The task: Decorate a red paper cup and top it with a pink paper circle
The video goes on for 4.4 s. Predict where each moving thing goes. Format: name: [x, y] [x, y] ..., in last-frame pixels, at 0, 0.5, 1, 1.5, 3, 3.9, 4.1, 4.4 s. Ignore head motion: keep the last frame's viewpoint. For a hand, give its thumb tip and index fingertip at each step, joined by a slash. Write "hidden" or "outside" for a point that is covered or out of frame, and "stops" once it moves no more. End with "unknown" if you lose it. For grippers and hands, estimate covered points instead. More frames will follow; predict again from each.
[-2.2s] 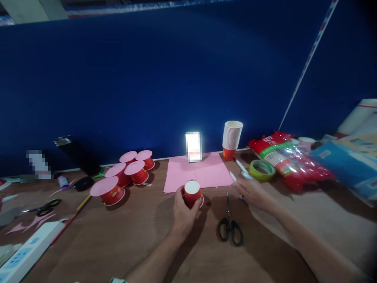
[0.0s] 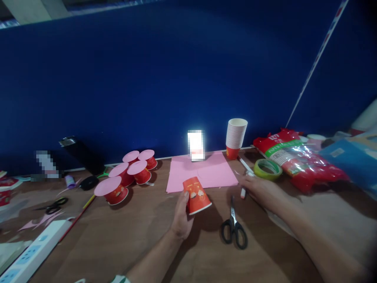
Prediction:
white marker with pink end: [244, 186] [239, 182] [231, 189] [221, 205] [228, 216] [231, 216] stops
left hand: [188, 192]/[193, 189] [189, 192]/[199, 191] [181, 187]/[195, 190] [188, 189]/[204, 189] [192, 191]/[195, 190] [198, 194]/[200, 190] stops
right hand: [248, 188]/[238, 187] [242, 182]/[235, 177] [229, 189]/[228, 187] [224, 213]/[213, 205] [231, 218]/[219, 205] [224, 211]/[220, 212] stops

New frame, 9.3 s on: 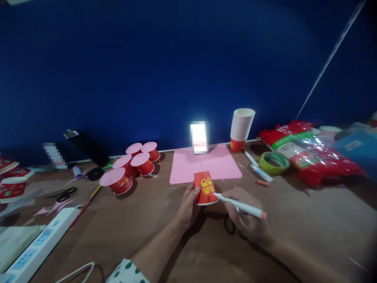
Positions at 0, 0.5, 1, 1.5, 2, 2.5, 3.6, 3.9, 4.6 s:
white marker with pink end: [240, 205] [233, 207] [233, 208] [234, 206] [233, 206] [234, 204] [237, 197] stops
right hand: [228, 202]/[223, 200] [224, 204]/[216, 199] [224, 205]/[216, 199] [226, 202]/[218, 198] [224, 203]/[216, 198] [225, 200]/[217, 198] [227, 194]/[222, 192] [227, 193]/[223, 193] [226, 194]/[222, 198]

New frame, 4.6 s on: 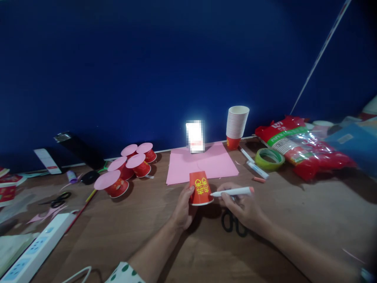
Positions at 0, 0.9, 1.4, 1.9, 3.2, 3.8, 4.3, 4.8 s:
white marker with pink end: [233, 193] [229, 189] [225, 190] [245, 198] [227, 203] [228, 201] [229, 195] [229, 193]
right hand: [222, 193]/[218, 196] [214, 203]/[219, 174] [212, 212]/[216, 175] [231, 199]/[223, 194] [219, 203]/[214, 205] [221, 201]/[216, 206] [223, 195]/[220, 200] [223, 194]/[220, 200]

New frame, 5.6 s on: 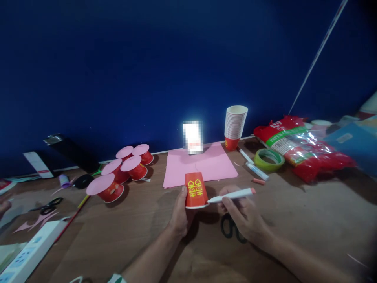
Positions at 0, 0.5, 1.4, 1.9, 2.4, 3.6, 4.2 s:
white marker with pink end: [232, 196] [233, 204] [230, 214] [228, 213] [229, 212] [229, 202] [229, 203]
right hand: [224, 198]/[220, 202] [225, 203]/[219, 195] [221, 211]/[215, 208] [221, 213]/[213, 209] [221, 211]/[213, 204] [221, 203]/[214, 200] [221, 202]/[215, 201]

